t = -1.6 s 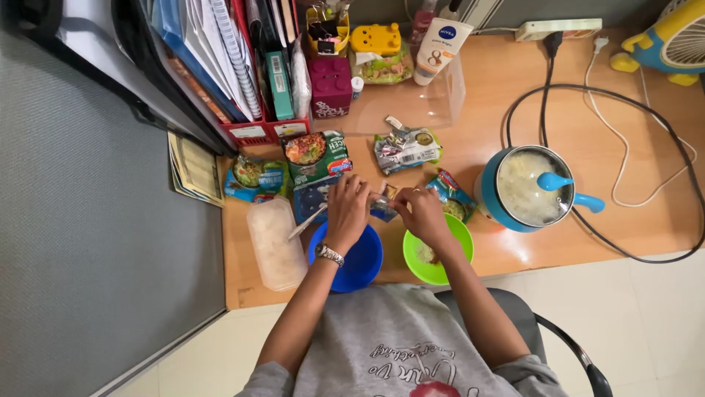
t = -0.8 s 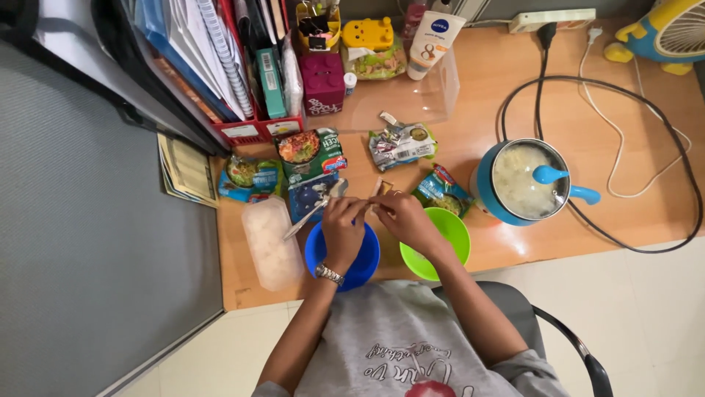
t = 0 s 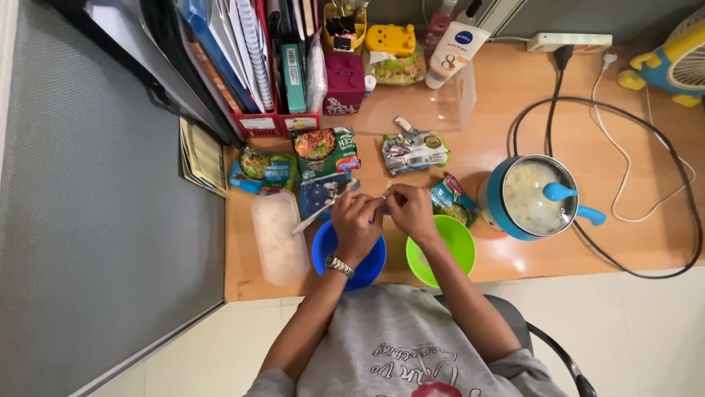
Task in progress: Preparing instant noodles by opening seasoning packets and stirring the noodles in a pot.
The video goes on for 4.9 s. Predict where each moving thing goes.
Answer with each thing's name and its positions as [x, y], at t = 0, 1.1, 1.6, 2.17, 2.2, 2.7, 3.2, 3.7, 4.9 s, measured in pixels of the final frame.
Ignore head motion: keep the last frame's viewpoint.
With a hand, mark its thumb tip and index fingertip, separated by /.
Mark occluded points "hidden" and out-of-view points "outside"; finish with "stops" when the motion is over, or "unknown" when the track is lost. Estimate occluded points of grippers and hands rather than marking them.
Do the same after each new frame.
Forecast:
silver-white seasoning powder sachet: [382, 200] [370, 211] [350, 222] [348, 236] [347, 238] [345, 255] [349, 244] stops
torn white sachet strip: hidden [409, 187] [410, 156] [370, 161] stops
left hand: [380, 200]/[383, 202] [370, 210]/[373, 210] [335, 224]/[343, 221] [338, 236]/[342, 233] [338, 238]/[342, 235] [335, 247]/[338, 246] [338, 243]/[332, 244] [338, 251]/[337, 242] [336, 253]/[344, 250]
right hand: [387, 197]/[386, 199] [419, 173]/[416, 176] [424, 148]/[422, 149] [364, 251]/[360, 226] [364, 250]/[360, 228] [354, 269]/[366, 250] [362, 244]/[355, 240] [361, 243]/[353, 236] [355, 245]/[358, 245]

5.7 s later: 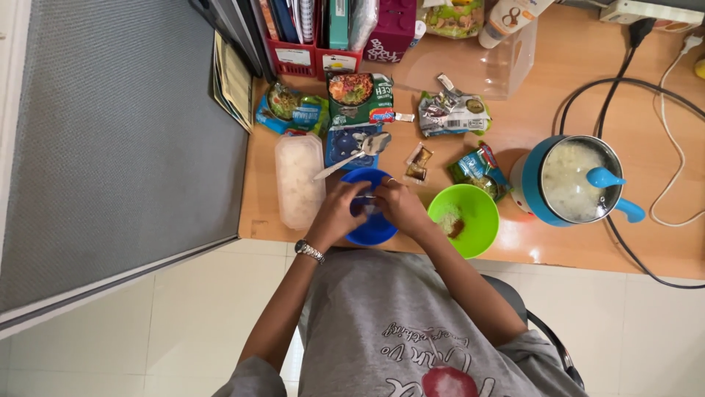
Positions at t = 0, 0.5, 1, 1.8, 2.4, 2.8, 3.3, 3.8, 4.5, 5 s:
silver-white seasoning powder sachet: [367, 197] [370, 195] [365, 197] [369, 201] [385, 199] [462, 121] [457, 109] stops
clear sachet of dark sauce: [415, 173] [415, 173] [415, 173] [415, 173] [415, 173] [415, 173] [415, 173] [418, 180] [439, 183] [428, 181]
left hand: [365, 211]/[370, 182] [364, 198]/[363, 194] [355, 200]/[357, 200] [353, 203]/[362, 204] [379, 198]/[373, 183] [347, 177]/[351, 167] [340, 177]/[346, 168] [363, 188]/[370, 180] [443, 186]/[439, 179] [423, 176]/[422, 174]
right hand: [375, 199]/[376, 199] [377, 200]/[377, 196] [373, 200]/[374, 198] [378, 203]/[374, 202] [390, 206]/[397, 204] [460, 133]/[463, 132] [444, 148]/[449, 144] [431, 157]/[434, 157] [447, 191]/[445, 192] [439, 187]/[440, 186]

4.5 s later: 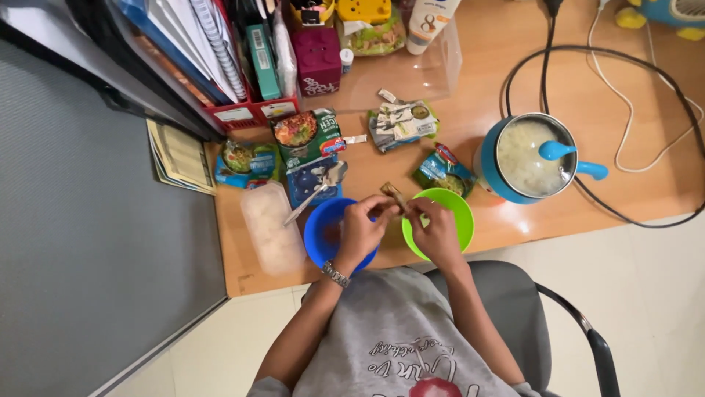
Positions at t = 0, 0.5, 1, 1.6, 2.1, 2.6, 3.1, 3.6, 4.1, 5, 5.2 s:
clear sachet of dark sauce: [399, 203] [387, 205] [388, 212] [388, 216] [387, 213] [387, 226] [385, 227] [365, 227] [350, 239] stops
left hand: [401, 207]/[396, 201] [381, 202]/[380, 199] [391, 213]/[387, 206] [402, 218]/[397, 212] [385, 211]/[394, 204] [393, 229]/[386, 224] [384, 225]/[386, 224] [360, 225]/[360, 230] [340, 238]/[345, 239] [346, 243]/[341, 253] [344, 243]/[343, 248]
right hand: [407, 209]/[406, 212] [396, 210]/[397, 209] [397, 218]/[397, 220] [405, 210]/[404, 209] [395, 218]/[393, 215] [394, 218]/[392, 217] [395, 226]/[392, 223] [367, 233]/[374, 231] [352, 236]/[359, 245] [350, 247]/[361, 247] [349, 241]/[359, 243]

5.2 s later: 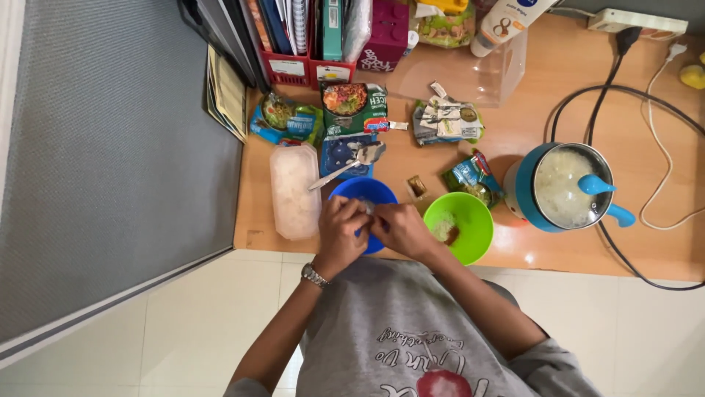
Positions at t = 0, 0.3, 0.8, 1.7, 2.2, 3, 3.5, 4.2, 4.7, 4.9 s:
clear sachet of dark sauce: [369, 218] [372, 217] [357, 222] [353, 212] [356, 214] [358, 220] [370, 223] [386, 224] [388, 208] [380, 214]
left hand: [369, 220]/[367, 225] [368, 217]/[373, 222] [363, 224]/[358, 229] [357, 215]/[355, 215] [362, 219]/[359, 217] [367, 224]/[362, 224] [385, 229]/[383, 228] [404, 252]/[413, 216] [386, 235]/[377, 214] [381, 231]/[373, 220]
right hand: [372, 220]/[381, 225] [382, 210]/[380, 218] [455, 148]/[451, 154] [465, 132]/[469, 125] [460, 128]/[475, 129] [467, 127]/[467, 123] [402, 186]/[387, 180] [388, 229]/[377, 224] [399, 200]/[396, 200] [388, 213]/[388, 209]

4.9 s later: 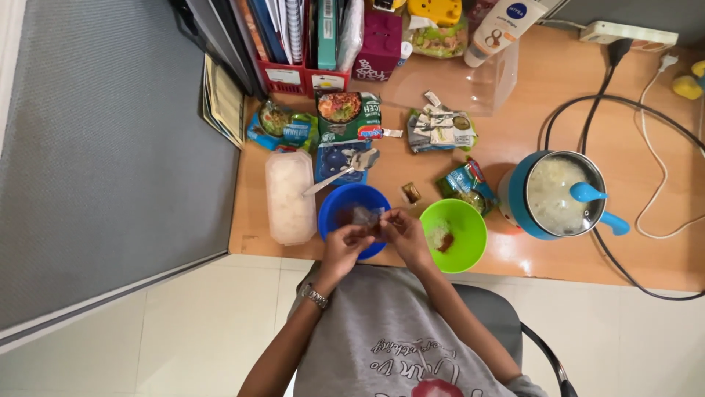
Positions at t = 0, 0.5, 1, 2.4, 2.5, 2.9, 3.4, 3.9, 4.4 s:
right hand: [381, 221]/[382, 217] [367, 246]/[369, 233] [370, 236]/[373, 235] [368, 228]/[369, 235] [371, 228]/[370, 233] [366, 227]/[369, 232] [370, 221]/[369, 231] [366, 227]/[370, 231] [369, 220]/[369, 225]

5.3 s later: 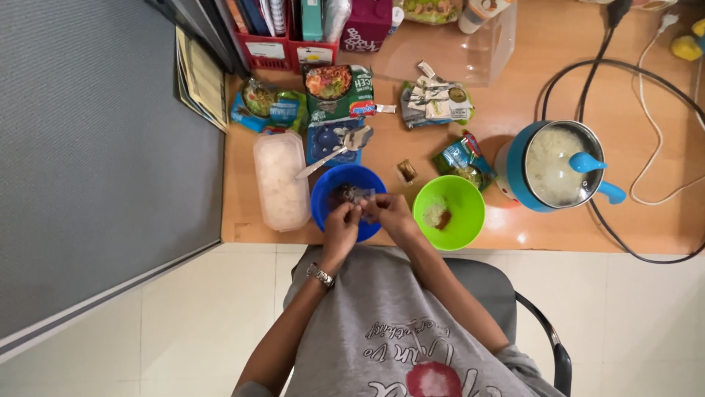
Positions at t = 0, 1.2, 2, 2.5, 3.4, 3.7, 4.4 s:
clear sachet of dark sauce: [363, 201] [366, 205] [455, 120] [454, 108] hidden hidden hidden
clear sachet of amber oil: [407, 171] [407, 171] [407, 171] [407, 171] [407, 187] [424, 218] [437, 241]
left hand: [357, 206]/[360, 217] [363, 207]/[367, 216] [348, 207]/[362, 219] [345, 208]/[357, 217] [409, 193]/[404, 184] [424, 217]/[427, 214] [434, 231]/[431, 231]
right hand: [361, 200]/[363, 207] [365, 201]/[367, 207] [454, 124]/[451, 126] [432, 140]/[435, 136] [418, 191]/[422, 189] [431, 226]/[436, 222] [446, 245]/[453, 241]

